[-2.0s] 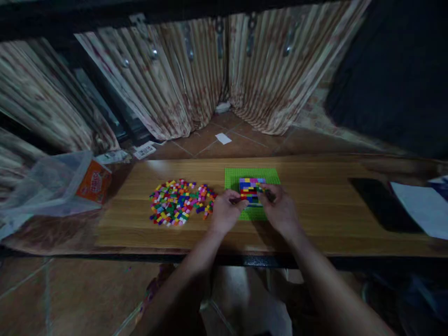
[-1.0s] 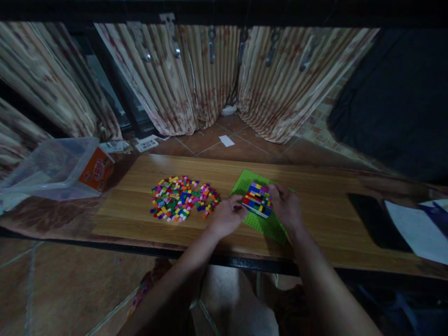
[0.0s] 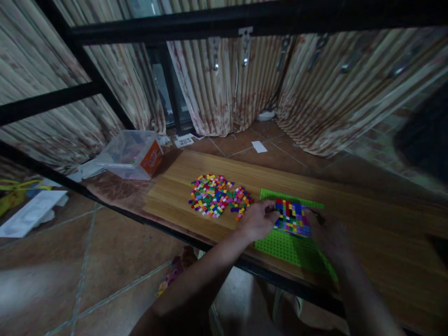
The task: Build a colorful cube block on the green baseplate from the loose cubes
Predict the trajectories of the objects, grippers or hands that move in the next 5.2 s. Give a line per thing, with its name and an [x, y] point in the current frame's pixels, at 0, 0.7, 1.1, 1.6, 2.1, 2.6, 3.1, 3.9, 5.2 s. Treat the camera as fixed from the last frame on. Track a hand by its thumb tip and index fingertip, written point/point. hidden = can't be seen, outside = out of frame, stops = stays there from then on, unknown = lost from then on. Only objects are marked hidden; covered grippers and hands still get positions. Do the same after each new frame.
pile of loose colorful bricks: [218, 196] [218, 196] [215, 198] [213, 203] [212, 201] [223, 198] stops
yellow brick: hidden hidden hidden hidden [224, 179] [293, 194] [280, 197] stops
left hand: [278, 214]/[282, 209] [183, 170]/[186, 168] [195, 178]/[195, 172] [206, 179]/[210, 172] [202, 174]/[206, 169] [219, 176]/[220, 173] [270, 194]/[274, 187] [280, 195]/[281, 190] [280, 198]/[284, 192]
right hand: [306, 210]/[305, 212] [253, 206]/[253, 202] [217, 175]/[217, 170] [216, 183]/[209, 180] [225, 181]/[224, 176] [297, 195]/[296, 191] [285, 199]/[281, 192] [286, 199]/[283, 192] [286, 201]/[284, 196]

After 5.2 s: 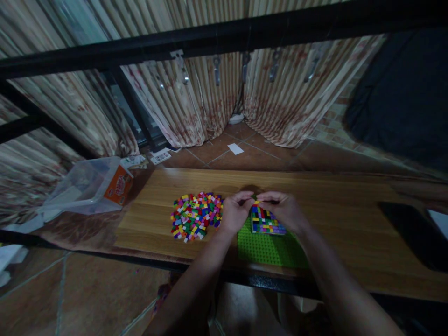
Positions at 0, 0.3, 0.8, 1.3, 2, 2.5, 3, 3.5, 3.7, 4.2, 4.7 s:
yellow brick: hidden hidden hidden [195, 189] [252, 201] [251, 200] [243, 202] stops
left hand: [254, 201]/[256, 194] [254, 203]/[257, 196] [181, 197]/[184, 189] [198, 191]/[199, 190] [258, 206]/[255, 201] [257, 206]/[253, 201] [249, 204]/[243, 202] stops
right hand: [259, 203]/[257, 198] [259, 205]/[257, 199] [273, 197]/[272, 195] [272, 193]/[270, 191] [257, 203]/[254, 199] [259, 202]/[257, 196] [260, 204]/[255, 206] [255, 206]/[251, 207] [261, 202]/[259, 202] [255, 202]/[253, 201] [254, 202]/[252, 202]

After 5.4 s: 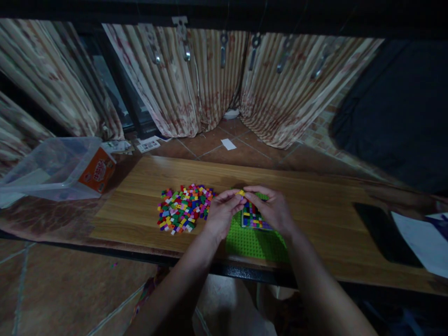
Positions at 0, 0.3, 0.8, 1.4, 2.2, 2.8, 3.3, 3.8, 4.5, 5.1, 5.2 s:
yellow brick: [242, 193] [246, 194] [254, 198] [250, 197] [247, 198] hidden hidden hidden hidden hidden hidden
light purple brick: hidden hidden hidden hidden hidden [240, 204] [239, 197] [242, 197] [256, 201] stops
right hand: [247, 194]/[243, 190] [247, 195]/[244, 193] [257, 197]/[253, 198] [250, 199]/[249, 196] [248, 196]/[245, 197] [248, 195]/[243, 196] [239, 200]/[236, 197] [245, 200]/[239, 197] [257, 203]/[254, 201] stops

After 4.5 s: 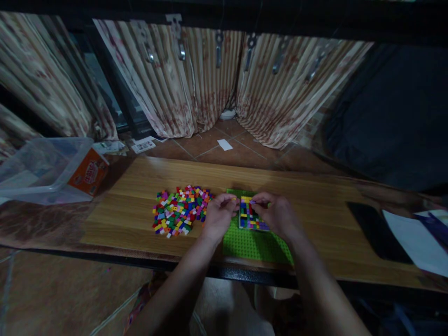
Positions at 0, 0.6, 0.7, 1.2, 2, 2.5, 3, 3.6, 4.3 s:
left hand: [239, 200]/[239, 200] [240, 200]/[240, 201] [240, 201]/[240, 202] [240, 201]/[240, 201] [240, 204]/[243, 201] [243, 201]/[242, 194] [235, 203]/[240, 201] [241, 210]/[247, 205] [241, 210]/[248, 205]
right hand: [254, 204]/[251, 203] [250, 206]/[249, 203] [252, 206]/[251, 202] [251, 200]/[253, 197] [250, 199]/[250, 198] [247, 202]/[241, 200] [252, 201]/[249, 201] stops

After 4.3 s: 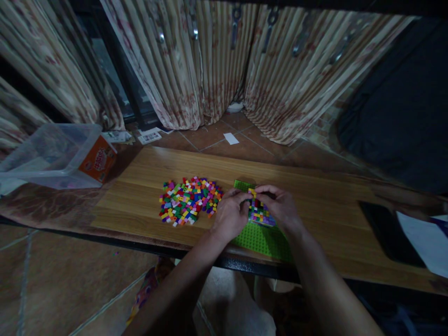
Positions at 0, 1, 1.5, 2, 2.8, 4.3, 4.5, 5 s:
lime green brick: hidden hidden hidden hidden hidden hidden [190, 181] [239, 195]
left hand: [247, 203]/[255, 198] [236, 190]/[241, 186] unknown
right hand: [256, 194]/[255, 193] [259, 190]/[258, 185] [251, 190]/[248, 189] [253, 188]/[247, 188] [251, 189]/[247, 194] [251, 190]/[247, 195] [252, 187]/[247, 190] [243, 198]/[234, 192]

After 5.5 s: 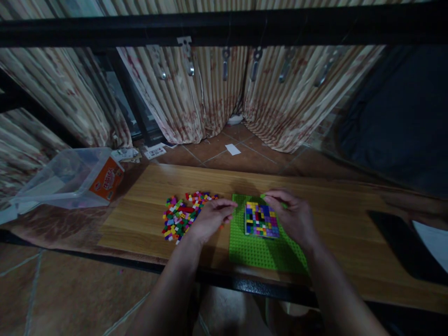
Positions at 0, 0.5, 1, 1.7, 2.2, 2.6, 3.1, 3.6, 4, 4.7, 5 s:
lime green brick: [263, 196] [249, 204] [252, 204] [249, 206] hidden hidden hidden hidden hidden hidden hidden
lime green brick: hidden hidden hidden hidden [241, 212] [245, 209] [254, 209] [251, 207] [252, 206] hidden hidden
left hand: [238, 209]/[239, 207] [243, 218]/[249, 209] [245, 218]/[250, 210] [246, 221]/[253, 212] [241, 217]/[245, 204] [245, 214]/[246, 199] [239, 212]/[240, 201] [249, 207]/[250, 204] [252, 207]/[251, 203] [252, 209]/[252, 205] [223, 203]/[227, 200]
right hand: [266, 198]/[262, 199] [251, 207]/[250, 208] [256, 204]/[252, 202] [252, 206]/[248, 205] [261, 203]/[255, 201] [252, 214]/[246, 208] [257, 211]/[254, 211] [254, 210]/[254, 210] [256, 207]/[255, 208] [254, 210]/[255, 209] [260, 206]/[260, 206]

